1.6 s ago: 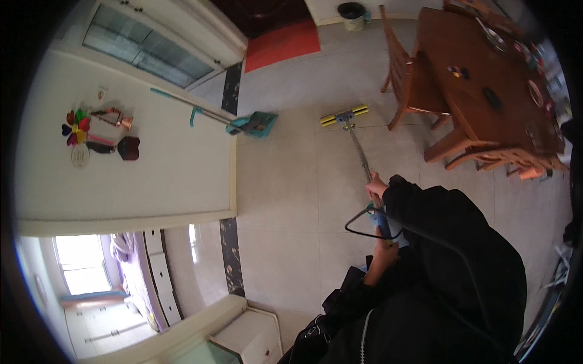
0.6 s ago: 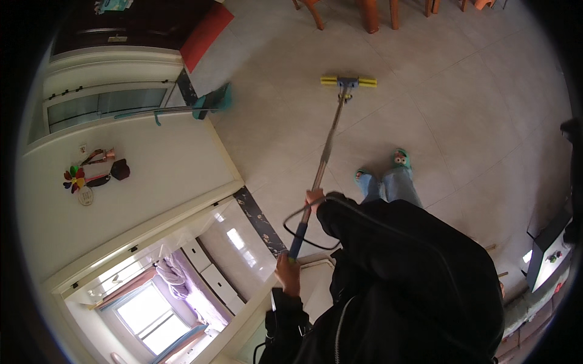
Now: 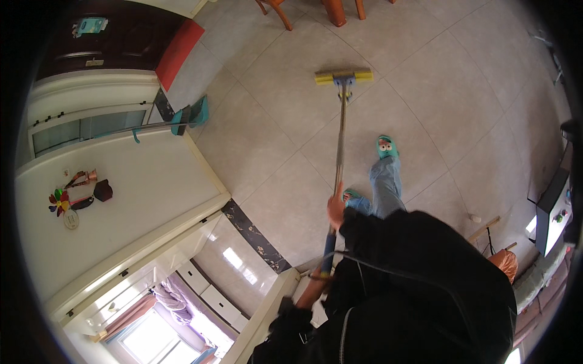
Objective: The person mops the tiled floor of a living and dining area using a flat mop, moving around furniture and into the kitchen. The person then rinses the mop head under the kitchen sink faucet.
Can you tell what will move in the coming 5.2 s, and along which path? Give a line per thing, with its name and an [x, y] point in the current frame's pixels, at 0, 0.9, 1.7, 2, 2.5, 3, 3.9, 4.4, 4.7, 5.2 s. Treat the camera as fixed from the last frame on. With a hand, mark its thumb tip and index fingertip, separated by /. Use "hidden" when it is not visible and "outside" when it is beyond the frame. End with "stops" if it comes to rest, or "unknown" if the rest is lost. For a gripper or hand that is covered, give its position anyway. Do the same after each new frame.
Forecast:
yellow sponge mop with metal pole: [341, 159] [343, 121] [339, 130] [351, 106] [334, 149] [328, 159] [331, 169] [363, 89] [396, 46] [380, 91]
left hand: [335, 275]/[331, 262] [344, 230]/[341, 227] [332, 242]/[330, 242] [356, 186]/[368, 183] [335, 259]/[326, 247] [313, 266]/[320, 260] [298, 279]/[294, 276] [324, 176]/[317, 164] [369, 112]/[359, 93] [343, 174]/[341, 146]
right hand: [333, 200]/[319, 194] [333, 160]/[335, 158] [327, 170]/[332, 167] [348, 120]/[350, 120] [329, 161]/[334, 163] [325, 172]/[322, 176] [313, 204]/[314, 206] [343, 116]/[354, 107] [399, 101]/[403, 98] [366, 142]/[361, 145]

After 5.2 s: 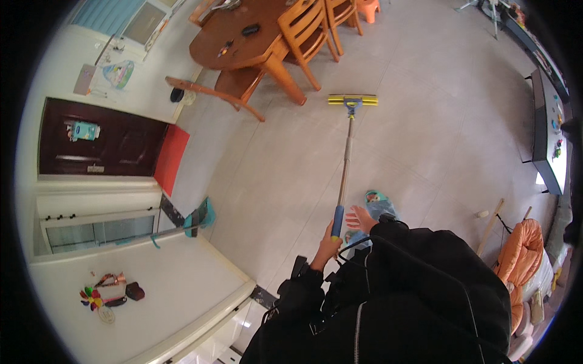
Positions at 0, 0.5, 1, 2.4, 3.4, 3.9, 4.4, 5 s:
yellow sponge mop with metal pole: [346, 164] [324, 240] [345, 217] [368, 161] [331, 210] [337, 203] [387, 134] [387, 117]
left hand: [340, 240]/[331, 219] [300, 324]/[293, 307] [311, 308]/[308, 293] [344, 238]/[339, 226] [290, 274]/[295, 265] [291, 274]/[291, 270] [376, 173]/[371, 172] [374, 154]/[373, 153]
right hand: [352, 206]/[350, 210] [318, 249]/[319, 254] [336, 227]/[342, 235] [362, 195]/[361, 192] [327, 214]/[331, 213] [327, 232]/[322, 228] [364, 158]/[364, 160] [354, 160]/[356, 163]

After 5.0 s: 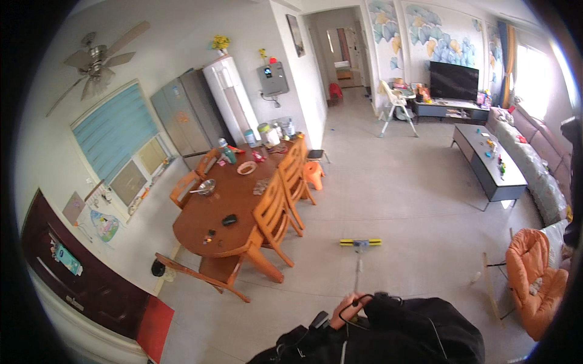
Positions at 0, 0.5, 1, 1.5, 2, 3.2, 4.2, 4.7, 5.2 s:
yellow sponge mop with metal pole: [358, 269] [349, 297] [337, 361] [337, 343] [319, 264] [330, 294] [328, 292] [306, 287] [274, 301]
left hand: [359, 300]/[358, 299] [282, 324]/[284, 325] [328, 363]/[330, 363] [288, 335]/[289, 338] [249, 316]/[249, 320] [266, 330]/[268, 333] [264, 328]/[265, 330] [266, 323]/[270, 327] [264, 317]/[262, 320]
right hand: [344, 311]/[347, 313] [337, 335]/[339, 339] outside outside [299, 282]/[298, 284] [317, 339]/[317, 345] [312, 338]/[313, 343] [290, 317]/[290, 319] [253, 323]/[252, 327]

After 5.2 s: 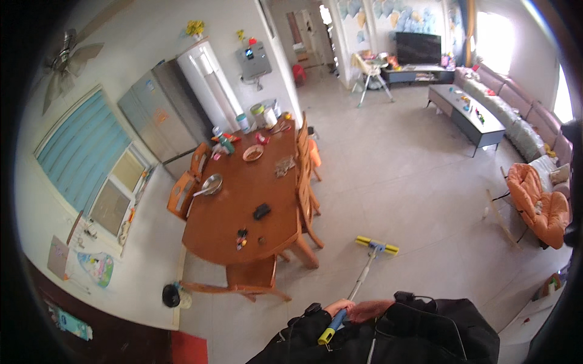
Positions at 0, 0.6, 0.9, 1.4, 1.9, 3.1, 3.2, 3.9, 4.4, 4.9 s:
yellow sponge mop with metal pole: [362, 278] [357, 321] [319, 357] outside outside hidden hidden hidden hidden hidden
left hand: [354, 300]/[353, 304] outside outside outside outside unknown
right hand: [353, 311]/[353, 315] [365, 346]/[361, 342] outside outside outside unknown

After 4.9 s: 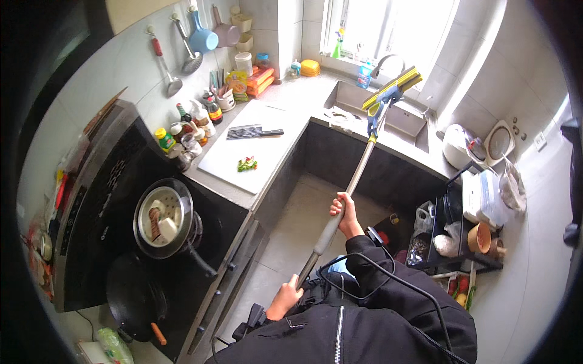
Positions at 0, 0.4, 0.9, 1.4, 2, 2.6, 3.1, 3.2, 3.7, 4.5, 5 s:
yellow sponge mop with metal pole: [351, 188] [366, 152] [355, 163] [353, 155] [347, 160] [347, 162] [343, 174] stops
left hand: [301, 288]/[296, 282] [340, 239]/[334, 234] [338, 250]/[334, 245] [341, 205]/[332, 204] [339, 204]/[332, 208] [348, 200]/[342, 206] [346, 211]/[341, 216] stops
right hand: [341, 193]/[342, 201] [356, 163]/[359, 168] [346, 175]/[347, 179] [340, 169]/[342, 172] [362, 157]/[362, 162] [402, 107]/[404, 101] [399, 108]/[399, 108] stops

